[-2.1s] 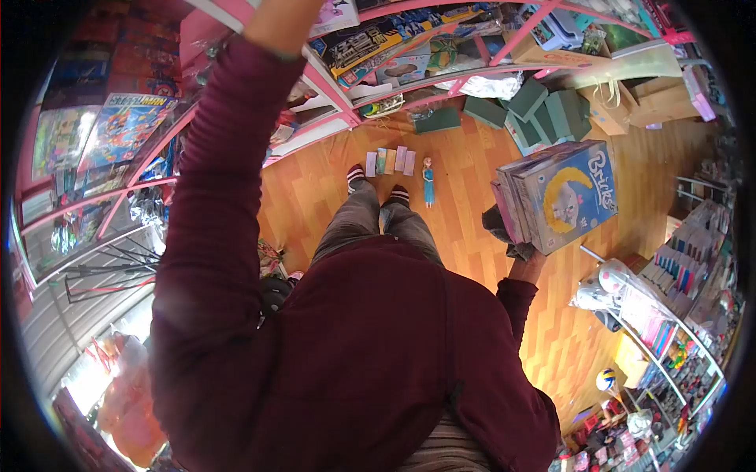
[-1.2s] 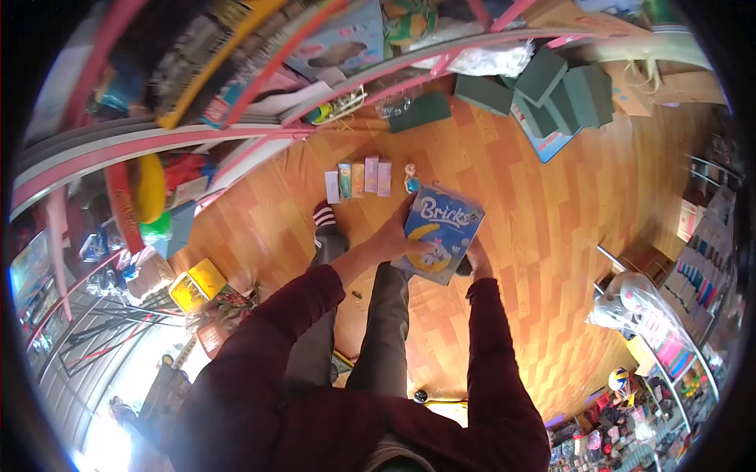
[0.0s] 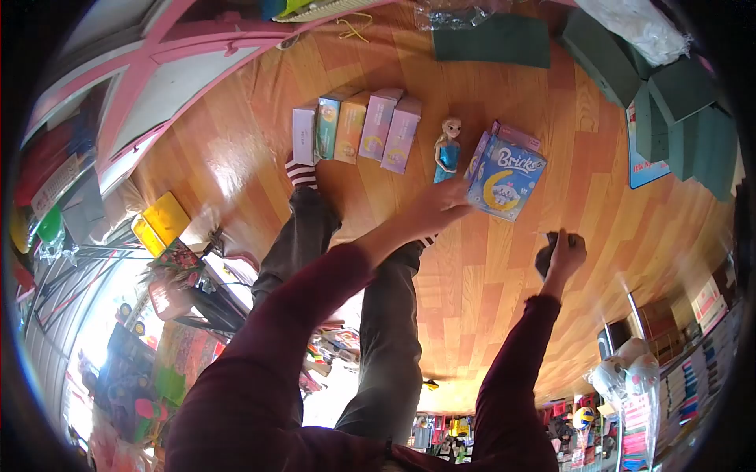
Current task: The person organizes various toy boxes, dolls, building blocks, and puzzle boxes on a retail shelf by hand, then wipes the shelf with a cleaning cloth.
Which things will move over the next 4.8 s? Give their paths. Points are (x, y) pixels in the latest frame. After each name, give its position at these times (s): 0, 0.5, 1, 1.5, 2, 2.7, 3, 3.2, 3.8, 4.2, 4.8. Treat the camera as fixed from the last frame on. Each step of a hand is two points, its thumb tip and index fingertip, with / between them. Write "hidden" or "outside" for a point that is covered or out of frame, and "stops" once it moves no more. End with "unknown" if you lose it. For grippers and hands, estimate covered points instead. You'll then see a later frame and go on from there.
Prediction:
grey cleaning cloth: (546, 256) (420, 184) (391, 332) hidden hidden hidden hidden hidden hidden hidden hidden
bunch of five pastel toy boxes: (352, 129) (352, 128) (294, 257) hidden hidden hidden hidden hidden hidden hidden hidden
left hand: (465, 210)/(463, 179) (288, 120)/(309, 123) (214, 245)/(241, 227) unknown
right hand: (560, 227)/(562, 230) (407, 153)/(411, 121) (370, 289)/(372, 250) unknown

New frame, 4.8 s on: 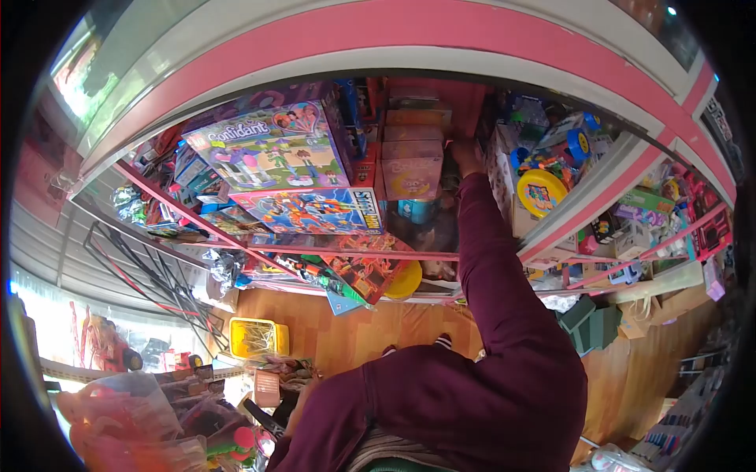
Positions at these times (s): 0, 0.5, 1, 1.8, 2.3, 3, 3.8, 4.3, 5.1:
grey cleaning cloth: (450, 171) (447, 168) (467, 315) (636, 309) (653, 187) (668, 258) (639, 362) (534, 334) (511, 333)
pair of blue and green Bricks boxes: hidden hidden (640, 163) (640, 163) (644, 166) (677, 218) (590, 341) (453, 293) (477, 189)
right hand: (453, 141)/(449, 129) (450, 142)/(453, 130) (476, 287)/(479, 281) (660, 292)/(651, 283) (669, 150)/(659, 151) (692, 232)/(698, 220) (612, 373)/(637, 348) (516, 351)/(528, 301) (502, 332)/(508, 319)

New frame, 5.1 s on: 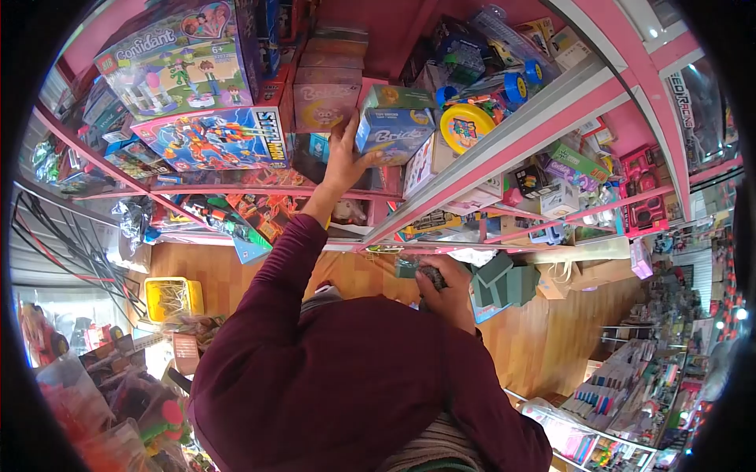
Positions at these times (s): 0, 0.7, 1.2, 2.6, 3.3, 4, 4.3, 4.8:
grey cleaning cloth: (430, 277) (410, 269) (386, 264) (359, 164) (365, 159) (372, 153) (398, 299) (455, 377)
pair of blue and green Bricks boxes: (396, 124) (394, 123) (396, 119) (399, 103) (393, 65) (409, 70) (409, 70) hidden
left hand: (380, 156)/(354, 113) (362, 155)/(355, 120) (365, 153)/(357, 124) (408, 85)/(407, 70) (390, 86)/(388, 63) (393, 154)/(403, 136) (448, 219)/(457, 211) (453, 317)/(456, 312)
right hand: (419, 275)/(425, 261) (401, 266)/(406, 255) (374, 263)/(375, 249) (373, 121)/(405, 122) (368, 84)/(394, 91) (363, 150)/(387, 131) (390, 268)/(397, 257) (467, 358)/(463, 361)

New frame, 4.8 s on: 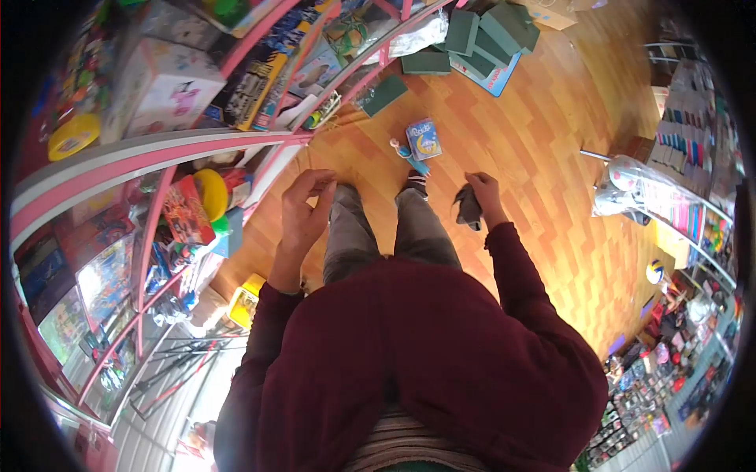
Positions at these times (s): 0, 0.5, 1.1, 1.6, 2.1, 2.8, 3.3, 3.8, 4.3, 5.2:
grey cleaning cloth: (468, 206) (480, 206) (452, 129) (423, 139) (419, 114) (424, 133) (410, 123) (411, 137) (431, 113) (420, 141)
blue Bricks box: (424, 139) (424, 139) (424, 139) (420, 136) (424, 139) (412, 138) (413, 143) (398, 142) (372, 154) (366, 155)
left hand: (333, 186)/(332, 175) (399, 278)/(401, 265) (450, 251)/(451, 252) (415, 148)/(409, 142) (419, 143)/(409, 136) (401, 132)/(410, 125) (406, 141)/(408, 133) (389, 146)/(386, 135) (367, 149)/(359, 146) (400, 135)/(397, 133)
right hand: (466, 175)/(466, 179) (486, 183)/(480, 180) (457, 129)/(451, 115) (427, 155)/(419, 140) (427, 116)/(424, 110) (425, 146)/(424, 134) (414, 132)/(410, 120) (418, 145)/(411, 136) (429, 125)/(428, 114) (426, 161)/(419, 148)

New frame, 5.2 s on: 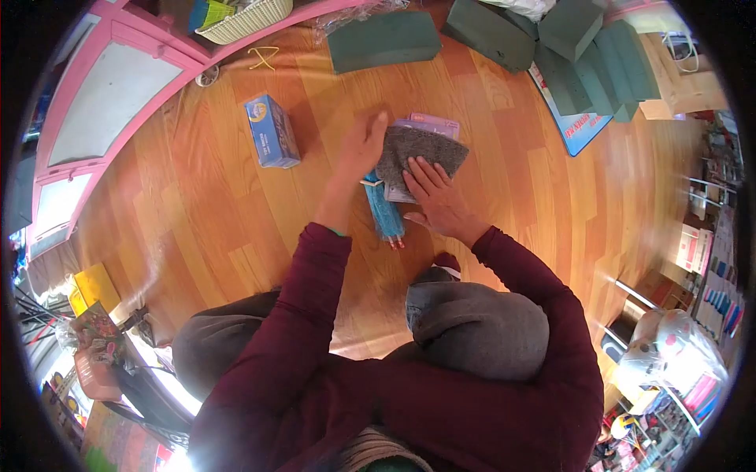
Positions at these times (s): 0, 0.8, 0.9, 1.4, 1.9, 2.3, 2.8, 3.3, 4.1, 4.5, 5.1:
grey cleaning cloth: (419, 157) (464, 112) (481, 105) (449, 137) (449, 128) (443, 100) (461, 75) (473, 137) (444, 143) (436, 150) (432, 125)
purple Bricks box: (416, 165) (429, 132) (431, 122) (388, 106) (416, 141) (413, 136) (408, 127) (331, 96) (318, 100) stops
pink toy box with moon and cat: (433, 123) (433, 123) (433, 123) (433, 123) (433, 123) (433, 123) (433, 123) (433, 123) (425, 152) (418, 144) (403, 125)
left hand: (380, 114)/(375, 113) (408, 150)/(392, 145) (408, 144)/(397, 136) (358, 109)/(370, 102) (399, 114)/(406, 106) (404, 126)/(420, 112) (398, 126)/(395, 104) (343, 99)/(307, 73) (403, 135)/(402, 140) (417, 140)/(420, 139) (400, 127)/(400, 116)
right hand: (411, 211)/(409, 173) (468, 112)/(469, 98) (487, 107)/(482, 99) (448, 153)/(451, 134) (437, 170)/(452, 119) (443, 133)/(449, 92) (449, 119)/(454, 95) (474, 145)/(482, 139) (440, 178)/(446, 153) (429, 186)/(433, 158) (453, 166)/(450, 144)

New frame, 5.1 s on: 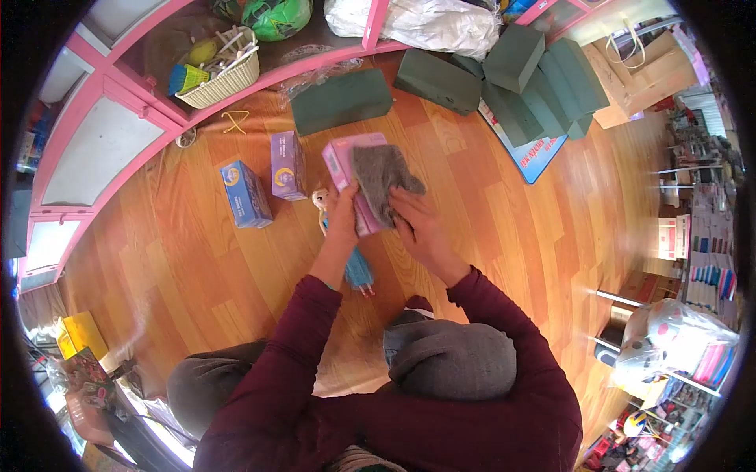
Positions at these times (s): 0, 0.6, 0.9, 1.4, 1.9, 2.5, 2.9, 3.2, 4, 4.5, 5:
grey cleaning cloth: (384, 179) (475, 180) (417, 221) (431, 191) (376, 195) (423, 185) (427, 200) (424, 201) (375, 184) (352, 181) (306, 205)
blue Bricks box: (246, 194) (246, 194) (246, 194) (246, 194) (246, 194) (246, 194) (246, 194) (246, 194) (246, 194) (262, 186) (235, 175)
purple Bricks box: (287, 165) (287, 165) (287, 165) (287, 165) (287, 165) (287, 165) (287, 165) (287, 165) (287, 165) (287, 165) (252, 173)
pink toy box with moon and cat: (359, 182) (432, 186) (389, 202) (394, 215) (346, 171) (388, 154) (398, 152) (391, 150) (341, 159) (320, 152) (266, 170)
left hand: (356, 184)/(357, 173) (397, 189)/(376, 163) (394, 184)/(404, 181) (399, 200)/(382, 188) (366, 160)/(328, 142) (316, 155)/(307, 135) (401, 193)/(377, 149) (399, 192)/(372, 148) (352, 193)/(339, 178) (259, 172)/(237, 171) (280, 161)/(221, 147)
right hand: (406, 214)/(401, 195) (441, 199)/(460, 166) (404, 254)/(414, 207) (421, 203)/(421, 194) (356, 206)/(369, 166) (440, 155)/(435, 147) (449, 164)/(429, 156) (441, 167)/(423, 161) (347, 171)/(364, 162) (324, 153)/(330, 154) (278, 203)/(284, 179)

